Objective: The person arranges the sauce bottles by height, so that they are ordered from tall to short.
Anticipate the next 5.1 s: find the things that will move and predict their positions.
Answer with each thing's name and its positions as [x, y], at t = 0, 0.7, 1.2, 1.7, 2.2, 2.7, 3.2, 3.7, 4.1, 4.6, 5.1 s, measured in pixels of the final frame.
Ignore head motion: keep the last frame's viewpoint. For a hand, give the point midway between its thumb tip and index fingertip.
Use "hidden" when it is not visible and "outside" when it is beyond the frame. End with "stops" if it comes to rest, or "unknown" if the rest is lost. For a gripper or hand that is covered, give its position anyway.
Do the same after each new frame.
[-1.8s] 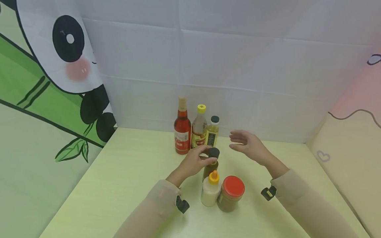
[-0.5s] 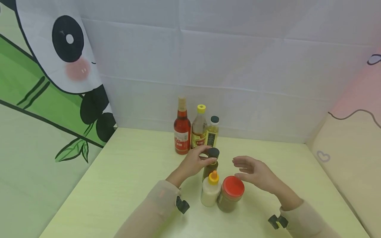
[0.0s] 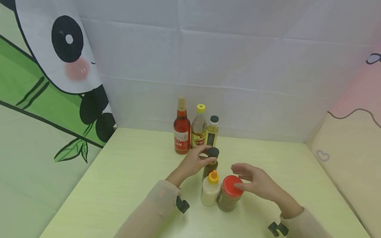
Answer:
small oil bottle with black cap: [210, 165] [210, 165] [210, 165] [209, 168] [211, 163] [214, 157] [217, 152] [218, 148] [220, 146] stops
left hand: [209, 153] [209, 152] [209, 152] [208, 155] [209, 147] [213, 140] [217, 136] [217, 131] [219, 130] [221, 130] [221, 132]
right hand: [227, 176] [225, 182] [225, 184] [223, 189] stops

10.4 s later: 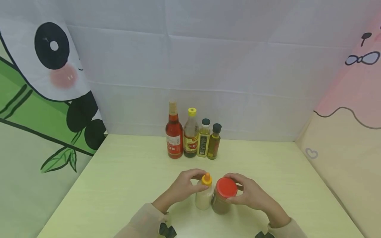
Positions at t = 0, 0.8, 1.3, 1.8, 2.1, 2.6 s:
white squeeze bottle with orange nozzle: [204, 193] [204, 184] [206, 177] [211, 172] [213, 168] [218, 164]
left hand: [204, 180] [203, 170] [205, 162] [211, 157] [213, 154] [218, 150]

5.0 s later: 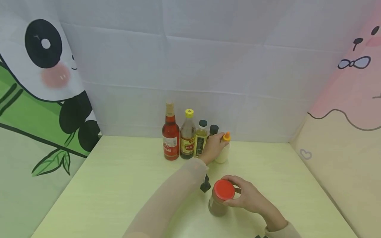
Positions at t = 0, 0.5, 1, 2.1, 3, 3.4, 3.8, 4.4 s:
jar with red lid: [221, 198] [220, 197] [221, 198] [231, 179] [236, 165] [238, 161] [238, 158] [237, 155]
right hand: [216, 190] [216, 190] [217, 189] [228, 168] [233, 155] [236, 151] [235, 148] [234, 145]

